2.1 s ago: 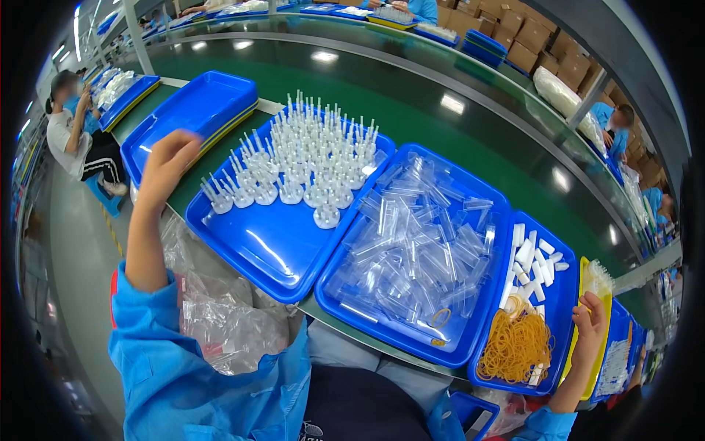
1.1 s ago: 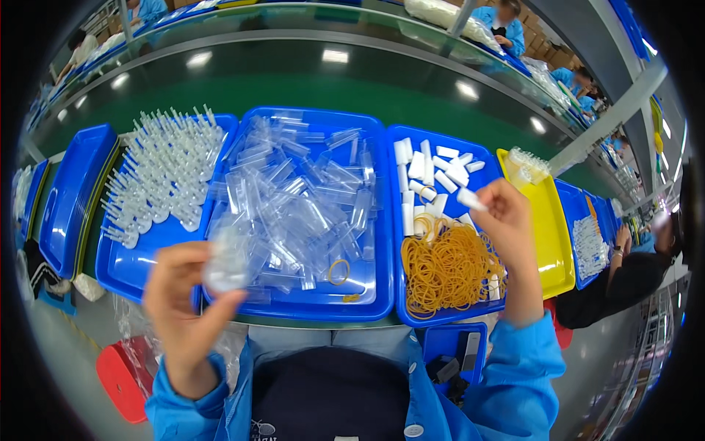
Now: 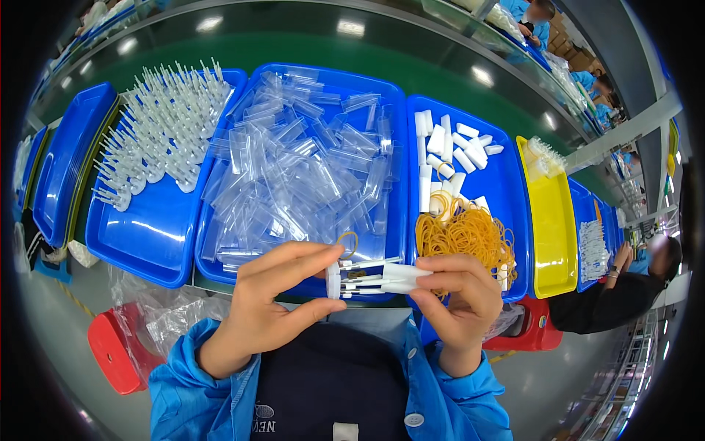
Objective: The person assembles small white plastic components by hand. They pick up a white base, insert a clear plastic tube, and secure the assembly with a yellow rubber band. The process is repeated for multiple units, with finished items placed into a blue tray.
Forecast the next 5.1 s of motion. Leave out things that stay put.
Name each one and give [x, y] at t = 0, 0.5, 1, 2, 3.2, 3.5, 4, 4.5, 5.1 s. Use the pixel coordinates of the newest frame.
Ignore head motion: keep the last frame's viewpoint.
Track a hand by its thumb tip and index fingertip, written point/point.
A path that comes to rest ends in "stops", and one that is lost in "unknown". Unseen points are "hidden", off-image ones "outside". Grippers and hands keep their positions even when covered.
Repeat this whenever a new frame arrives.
white round base with prongs: [346, 279] [354, 293] [358, 295] [339, 268] [353, 292] [348, 289] [336, 279] stops
small white plastic piece: [405, 279] [394, 293] [377, 297] [358, 281] [374, 305] [361, 299] [352, 295] [358, 285] [358, 289]
small white plastic piece: hidden hidden hidden [494, 171] [378, 287] [365, 286] [353, 284] [355, 269] [356, 273]
small white plastic piece: hidden hidden hidden hidden hidden hidden [469, 164] [469, 218] [404, 271]
left hand: [341, 306]/[344, 248] [350, 317]/[355, 261] [358, 321]/[360, 265] [327, 297]/[325, 241] [347, 315]/[350, 260] [346, 310]/[349, 258] [330, 304]/[323, 256] [334, 302]/[325, 247] [335, 304]/[328, 250]
right hand: [411, 293]/[423, 282] [399, 308]/[412, 296] [382, 307]/[395, 294] [501, 182]/[503, 178] [387, 309]/[397, 294] [373, 303]/[381, 291] [474, 173]/[478, 170] [468, 224]/[475, 212] [419, 278]/[421, 263]

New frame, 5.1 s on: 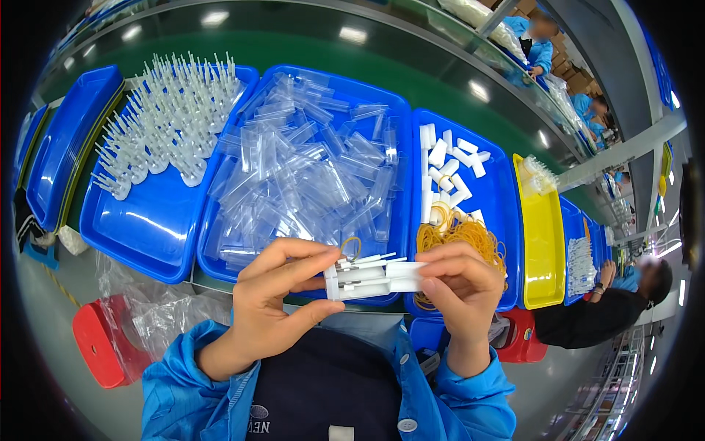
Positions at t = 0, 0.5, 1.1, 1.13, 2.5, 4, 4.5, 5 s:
white round base with prongs: [344, 280] [342, 282] [352, 298] [353, 298] [341, 271] [351, 296] [348, 289] [346, 283]
small white plastic piece: [363, 291] [362, 294] [376, 311] [381, 310] [363, 283] [367, 311] [367, 303] [367, 295]
small white plastic piece: [407, 276] [404, 282] [377, 291] [380, 292] [361, 275] hidden hidden hidden
small white plastic piece: hidden hidden hidden hidden [484, 218] [380, 297] [375, 293] [367, 281]
left hand: [338, 305]/[337, 252] [340, 306]/[338, 252] [351, 319]/[360, 267] [351, 319]/[360, 267] [335, 299]/[329, 242] [349, 318]/[357, 266] unknown
right hand: [420, 283]/[424, 268] [416, 293]/[423, 280] [385, 313]/[399, 297] [384, 312]/[398, 296] [481, 226]/[489, 219] [377, 309]/[388, 286] [376, 304]/[382, 277] [419, 246]/[423, 228]

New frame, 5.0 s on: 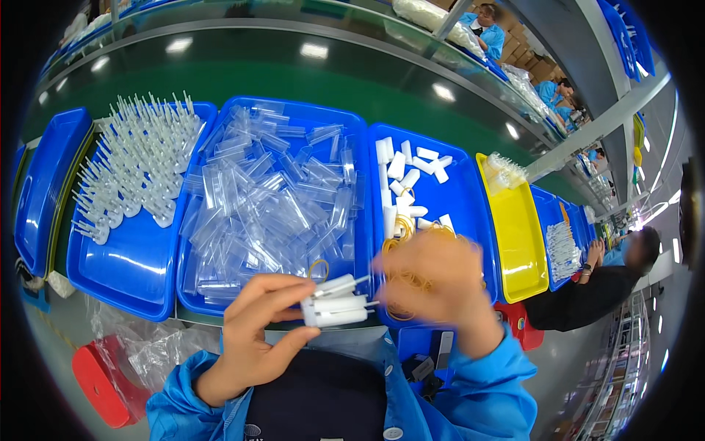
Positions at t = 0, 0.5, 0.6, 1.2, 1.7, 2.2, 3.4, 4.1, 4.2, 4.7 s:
white round base with prongs: [319, 308] [308, 298] [307, 297] [308, 306] [307, 305] [308, 307] [305, 306] [311, 310] stops
small white plastic piece: [342, 318] [330, 309] [330, 307] [332, 313] [332, 313] [331, 315] [328, 316] [335, 322] [337, 325] [334, 328]
small white plastic piece: hidden [459, 175] [467, 173] [375, 289] [371, 289] [372, 296] [368, 292] [363, 303] [353, 306] [333, 311]
left hand: [317, 328]/[311, 285] [309, 321]/[300, 276] [309, 320]/[298, 276] [313, 328]/[300, 287] [313, 328]/[299, 285] [312, 330]/[301, 287] [307, 326]/[297, 280] [311, 330]/[307, 287] [314, 332]/[310, 289] [313, 335]/[303, 287]
right hand: [388, 265]/[389, 248] [462, 186]/[465, 182] [465, 187]/[467, 181] [390, 287]/[393, 272] [390, 288]/[395, 278] [388, 293]/[390, 285] [385, 296]/[385, 286] [381, 305]/[379, 295] [376, 309]/[371, 300] [356, 315]/[353, 305]

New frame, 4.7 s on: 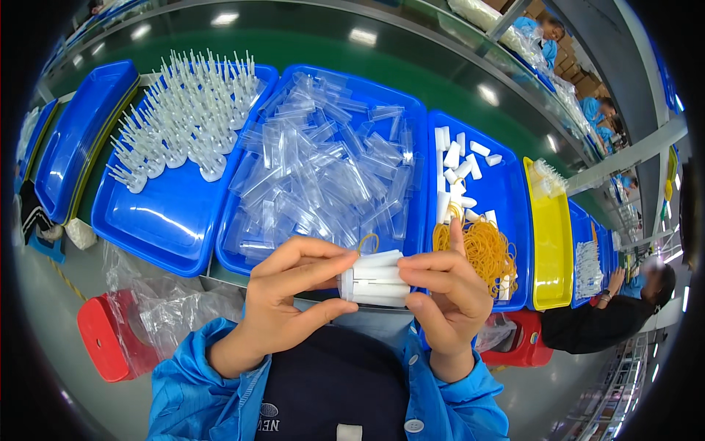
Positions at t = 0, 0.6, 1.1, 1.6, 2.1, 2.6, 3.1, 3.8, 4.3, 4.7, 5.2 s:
white round base with prongs: [355, 282] [354, 277] [369, 290] [305, 252] [302, 249] [316, 264] [316, 256] [324, 259] [327, 260] [330, 261] [339, 267]
clear plastic tube: hidden hidden hidden hidden [396, 222] [416, 258] [414, 264] [399, 269] [402, 268] [406, 266] [407, 260]
left hand: [354, 306]/[355, 255] [340, 290]/[348, 240] [359, 302]/[377, 260] [300, 278]/[294, 223] [300, 275]/[303, 223] [326, 291]/[327, 237] [327, 281]/[327, 235] [332, 283]/[336, 240] [335, 283]/[340, 241] [333, 293]/[344, 261] [344, 296]/[354, 260]
right hand: [402, 289]/[404, 278] [437, 286]/[422, 211] [397, 277]/[394, 266] [415, 243]/[424, 207] [404, 240]/[410, 222] [448, 250]/[427, 242] [442, 257]/[435, 244] [418, 269]/[424, 253] [414, 269]/[424, 254] [416, 267]/[430, 249] [409, 260]/[432, 229]

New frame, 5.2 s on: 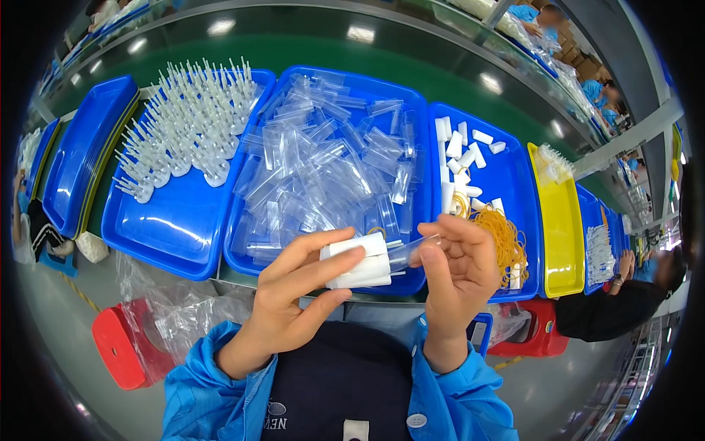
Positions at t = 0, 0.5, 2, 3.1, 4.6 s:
white round base with prongs: [345, 262] [358, 258] [313, 232] [336, 259] [312, 232]
clear plastic tube: [412, 252] [406, 228] hidden hidden hidden
clear plastic tube: hidden hidden [389, 213] [412, 262] hidden
left hand: [351, 292]/[359, 255] [358, 280]/[353, 246] [310, 262]/[298, 207] [339, 284]/[344, 248] [324, 264]/[302, 213]
right hand: [414, 253]/[436, 220] [346, 281]/[422, 205] [393, 227]/[400, 204] [421, 261]/[424, 244] [412, 229]/[419, 202]

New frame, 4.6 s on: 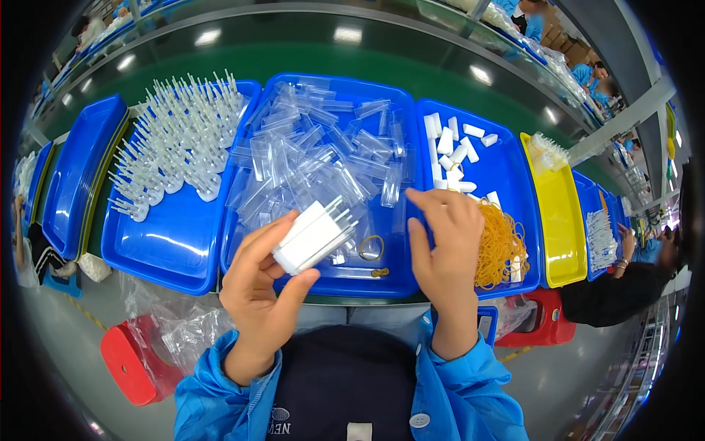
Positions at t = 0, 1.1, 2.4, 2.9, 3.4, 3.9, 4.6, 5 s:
white round base with prongs: [304, 241] [330, 272] [331, 267] [342, 266] [320, 257] [315, 262] [329, 270] [330, 271]
clear plastic tube: [391, 184] [407, 258] [398, 266] [386, 242] hidden hidden hidden hidden
clear plastic tube: hidden hidden hidden hidden hidden [413, 227] [414, 246] [403, 256]
left hand: [319, 271]/[293, 223] [339, 295]/[333, 256] [337, 294]/[343, 266] [348, 288]/[337, 249] [336, 279]/[309, 237] [323, 289]/[312, 246] [335, 295]/[331, 257] [338, 300]/[331, 258]
right hand: [405, 230]/[410, 203] [418, 260]/[419, 237] [407, 270]/[414, 250] [362, 278]/[401, 218] [375, 247]/[398, 198] [404, 241]/[404, 209] [423, 253]/[433, 218] [411, 262]/[418, 228]

